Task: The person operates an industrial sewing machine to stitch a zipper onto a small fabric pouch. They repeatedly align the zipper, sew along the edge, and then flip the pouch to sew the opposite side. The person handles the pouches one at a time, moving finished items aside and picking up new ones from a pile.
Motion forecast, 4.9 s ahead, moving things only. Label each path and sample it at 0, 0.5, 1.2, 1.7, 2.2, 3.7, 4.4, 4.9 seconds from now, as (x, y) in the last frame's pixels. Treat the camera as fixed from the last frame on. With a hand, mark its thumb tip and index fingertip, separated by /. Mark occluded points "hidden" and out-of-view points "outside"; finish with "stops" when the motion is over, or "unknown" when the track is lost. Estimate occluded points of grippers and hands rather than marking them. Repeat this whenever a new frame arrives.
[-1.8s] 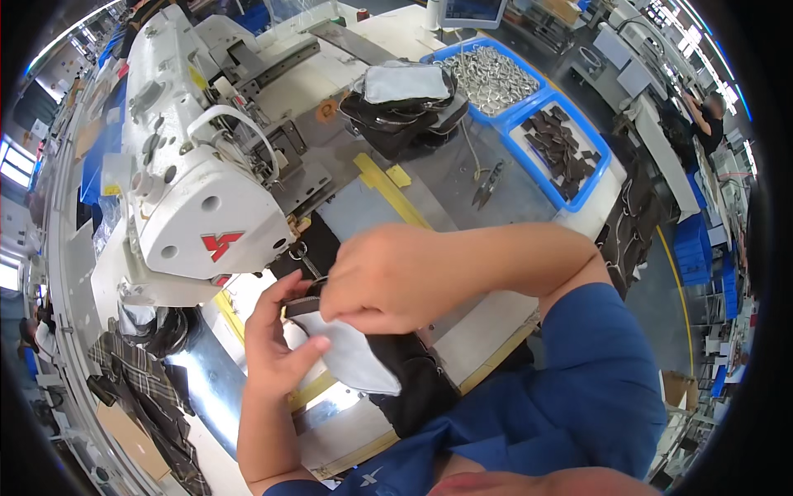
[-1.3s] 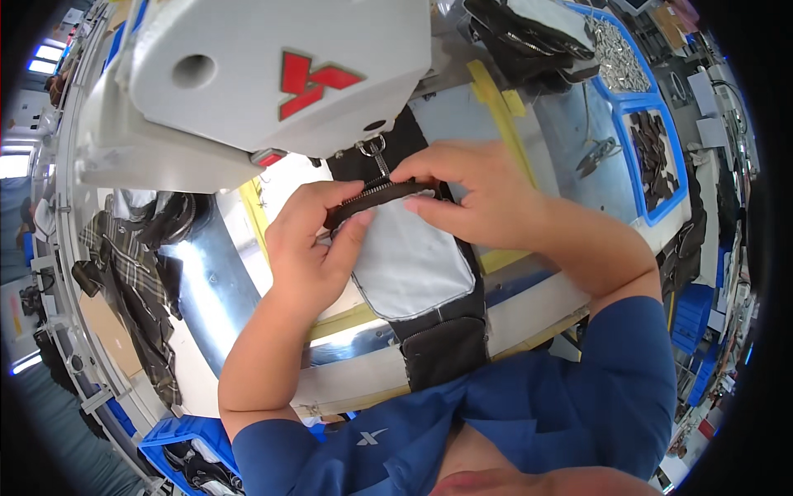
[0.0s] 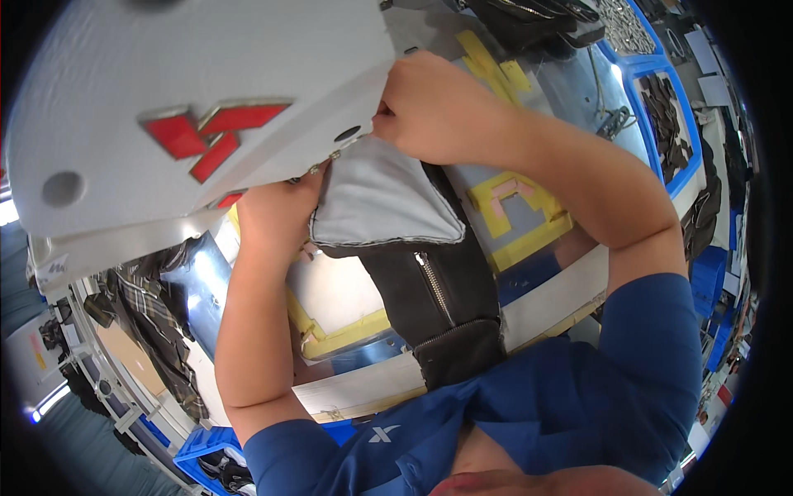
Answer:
dark zippered pouch with grey-lined pocket: (411, 250) (407, 244) (404, 244) (410, 242) (410, 242) (429, 246) (416, 255) (411, 257)
left hand: (325, 154)/(308, 130) (314, 141)/(300, 124) (312, 147)/(307, 119) (312, 163)/(307, 135) (322, 152)/(312, 137) (405, 252)/(386, 184) (380, 256)/(367, 193) (380, 258)/(366, 192)
right hand: (375, 126)/(392, 117) (362, 120)/(375, 109) (363, 119)/(382, 108) (373, 116)/(393, 105) (377, 113)/(395, 107) (387, 108)/(400, 101) (379, 114)/(386, 109) (377, 118)/(393, 112)

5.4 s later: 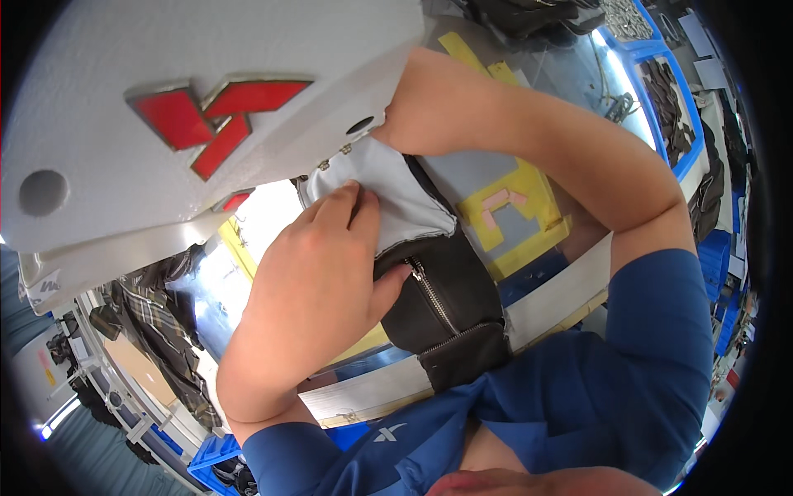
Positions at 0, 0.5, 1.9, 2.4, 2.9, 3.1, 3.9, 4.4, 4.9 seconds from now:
dark zippered pouch with grey-lined pocket: (421, 260) (435, 245) (472, 299) hidden hidden (705, 250) hidden hidden hidden
dark zipper panel with plaid lining: (155, 322) (155, 322) (155, 322) (155, 322) (155, 322) (155, 322) (155, 322) (137, 310) (278, 477)
left hand: (390, 268)/(370, 194) (410, 264)/(399, 179) (332, 268)/(314, 205) (384, 198)/(376, 169) (387, 175)/(379, 153) (379, 181)/(370, 158) (230, 275)/(213, 267) (179, 294)/(167, 299) outside/(331, 484)
right hand: (376, 117)/(386, 112) (398, 102)/(408, 97) (494, 210)/(487, 167) unknown

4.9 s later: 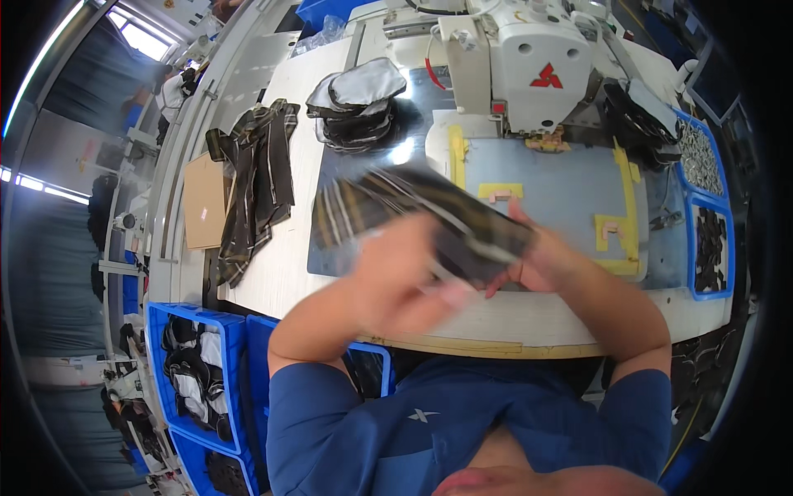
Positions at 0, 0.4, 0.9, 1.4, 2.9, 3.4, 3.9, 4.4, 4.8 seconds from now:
dark zipper panel with plaid lining: (428, 217) (543, 263) (599, 215) (601, 215) (558, 230) (535, 246) (537, 243) (595, 227) (604, 225)
left hand: (447, 279)/(448, 257) (469, 322)/(549, 266) (545, 201)/(544, 165) (546, 232)/(547, 216) (549, 248)/(564, 240) (372, 141)/(358, 143) (298, 197)/(263, 192) (527, 264)/(539, 228) (532, 249)/(550, 241)
right hand: (507, 200)/(464, 234) (571, 269)/(548, 210) (576, 181)/(585, 176) (569, 202)/(558, 174) (562, 232)/(560, 194) (571, 222)/(567, 181) (569, 217)/(565, 177) (553, 232)/(540, 196) (556, 227)/(545, 191)

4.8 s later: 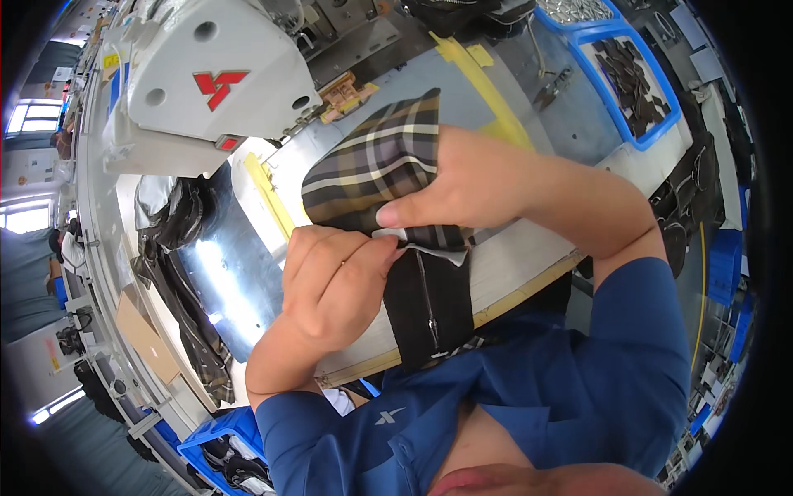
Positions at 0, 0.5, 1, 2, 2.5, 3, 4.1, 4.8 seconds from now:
dark zipper panel with plaid lining: (409, 236) (393, 230) (387, 227) (378, 265) (376, 270) (368, 269) (362, 257) (392, 289)
left hand: (384, 248)/(388, 242) (377, 280)/(409, 276) (365, 282)/(387, 283) (375, 295)/(377, 315) (369, 299)/(347, 298) (343, 309)/(338, 296) (376, 294)/(369, 295) (349, 355)/(375, 269)
right hand: (386, 221)/(358, 174) (388, 249)/(365, 198) (381, 240)/(355, 170) (413, 272)/(400, 260) (417, 278)/(402, 265) (418, 284)/(409, 285) (418, 297)/(407, 296) (413, 271)/(396, 259)

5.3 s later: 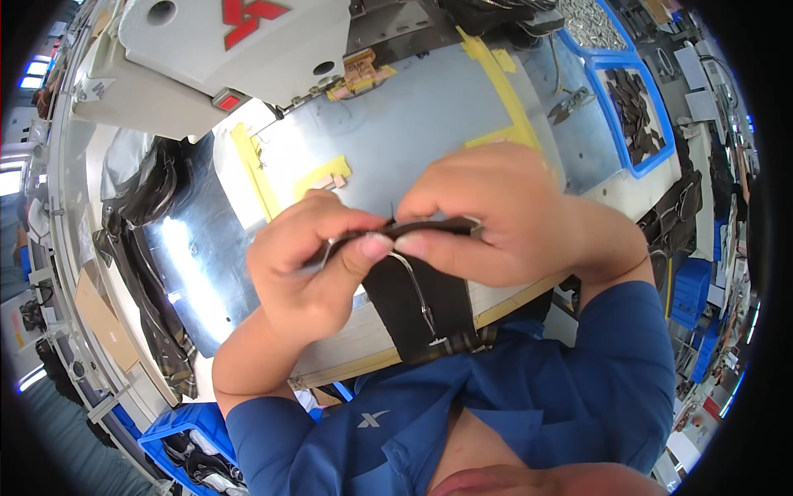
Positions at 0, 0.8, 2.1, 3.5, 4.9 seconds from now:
dark zipper panel with plaid lining: (419, 285) (423, 208) (428, 203) (421, 205) (419, 194)
small dark fabric tab: hidden hidden hidden (616, 80) (369, 110)
left hand: (379, 239)/(374, 221) (410, 187)/(371, 112) (407, 198)/(377, 114) (398, 186)/(369, 112) (411, 192)/(382, 131)
right hand: (412, 246)/(415, 221) (387, 94)/(402, 76) (397, 151)/(389, 107) (614, 81)/(623, 84) (397, 119)/(383, 106)

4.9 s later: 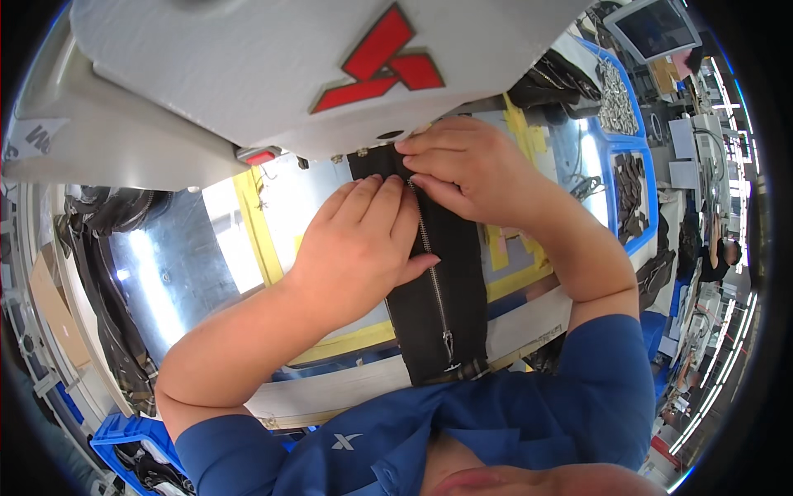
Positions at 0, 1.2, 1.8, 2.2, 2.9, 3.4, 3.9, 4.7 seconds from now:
dark zipper panel with plaid lining: (431, 267) (417, 281) (408, 283) (412, 281) (423, 266) (432, 271) (435, 276) (437, 276)
small dark fabric tab: (390, 159) (378, 147) (367, 154) (369, 151) (388, 156) (401, 160) (404, 161) hidden
small silver metal ring: hidden hidden hidden hidden hidden (600, 74) (410, 169) (404, 144)
left hand: (420, 259)/(407, 192) (407, 241)/(370, 182) (399, 246)/(359, 181) (384, 248)/(349, 175) (400, 250)/(384, 172) (413, 255)/(409, 195) (416, 255)/(409, 179) (415, 259)/(404, 173)
right hand: (422, 180)/(412, 163) (407, 179)/(395, 164) (402, 182)/(389, 173) (406, 189)/(394, 171) (606, 124)/(609, 122) (599, 105)/(593, 92) (427, 165)/(417, 155) (412, 135)/(417, 133)

